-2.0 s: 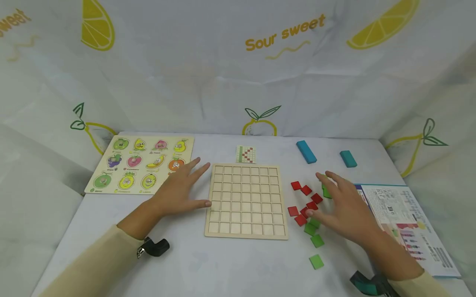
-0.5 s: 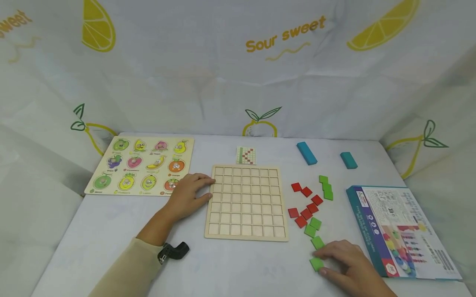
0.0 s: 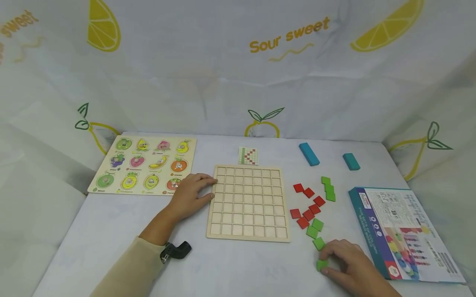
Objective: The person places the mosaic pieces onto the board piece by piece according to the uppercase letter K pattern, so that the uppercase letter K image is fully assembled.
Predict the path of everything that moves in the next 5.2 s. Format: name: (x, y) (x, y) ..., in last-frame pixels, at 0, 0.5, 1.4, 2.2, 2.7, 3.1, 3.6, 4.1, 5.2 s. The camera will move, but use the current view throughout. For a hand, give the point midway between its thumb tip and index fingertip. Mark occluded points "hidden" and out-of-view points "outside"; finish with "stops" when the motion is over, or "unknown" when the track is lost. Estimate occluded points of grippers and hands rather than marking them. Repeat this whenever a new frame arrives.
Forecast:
green square mosaic tile: (321, 265) (315, 249) (283, 202) (268, 187) (255, 178) (246, 172) (236, 171) (233, 169) (228, 170)
right hand: (325, 268) (320, 248) (291, 200) (275, 184) (262, 176) (253, 170) (243, 168) (238, 166) (235, 170)

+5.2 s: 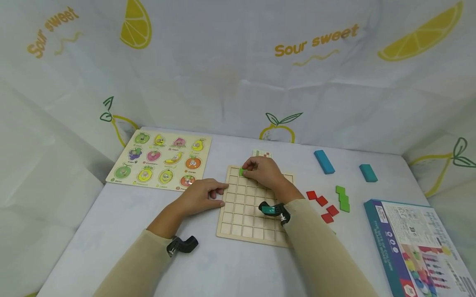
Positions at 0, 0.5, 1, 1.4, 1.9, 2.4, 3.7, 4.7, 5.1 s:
green square mosaic tile: (332, 253) (332, 253) (332, 253) (332, 253) (332, 253) (332, 253) (331, 254) (329, 246) (316, 231)
right hand: (248, 172) (249, 171) (257, 170) (277, 174) (302, 188) (328, 214) (338, 255) (337, 246) (324, 229)

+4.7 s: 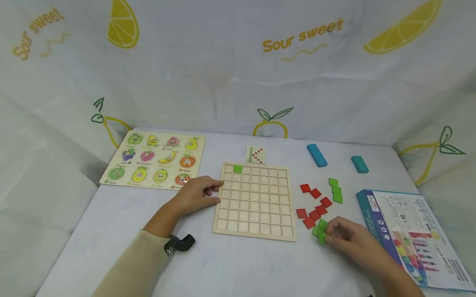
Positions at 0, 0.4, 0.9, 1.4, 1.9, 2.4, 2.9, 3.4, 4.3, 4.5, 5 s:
green square mosaic tile: (322, 237) (309, 223) (288, 201) (274, 183) (257, 179) (240, 176) stops
right hand: (330, 237) (318, 221) (297, 199) (282, 181) (264, 176) (247, 173) (242, 174) (241, 177) (245, 177) (249, 177) (267, 185)

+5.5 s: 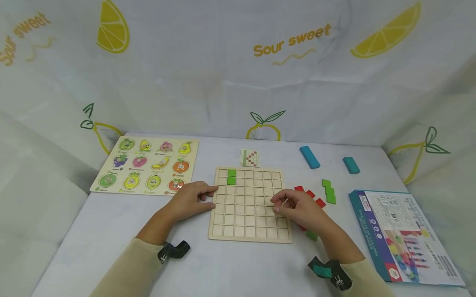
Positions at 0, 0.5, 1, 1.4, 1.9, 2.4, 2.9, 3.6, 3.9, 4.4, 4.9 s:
green square mosaic tile: (312, 235) (312, 235) (312, 235) (313, 233) (313, 236) (314, 237) (312, 233) (284, 205) (271, 199) (254, 191) (238, 188)
right hand: (278, 206) (303, 222) (322, 236) (321, 234) (318, 236) (320, 236) (318, 228) (291, 200) (278, 195) (259, 187) (242, 184)

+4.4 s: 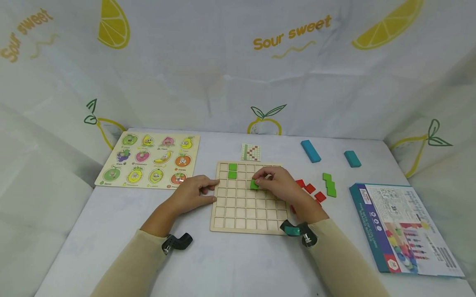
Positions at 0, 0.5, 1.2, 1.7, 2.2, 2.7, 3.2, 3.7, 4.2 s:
green square mosaic tile: (254, 185) (239, 183) (232, 183) stops
right hand: (259, 182) (243, 179) (235, 181) (235, 184) (236, 184) (237, 183) (261, 185) (293, 194) (314, 207)

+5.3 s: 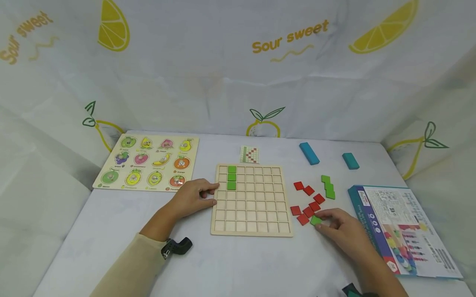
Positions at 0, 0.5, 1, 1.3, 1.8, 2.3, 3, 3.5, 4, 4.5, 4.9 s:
green square mosaic tile: (315, 221) (315, 224) (311, 218) (300, 210) (281, 198) (255, 196) (231, 194) stops
right hand: (322, 222) (323, 221) (317, 214) (307, 206) (288, 194) (260, 191) (236, 190) (235, 192) (235, 195) (240, 191) (262, 190)

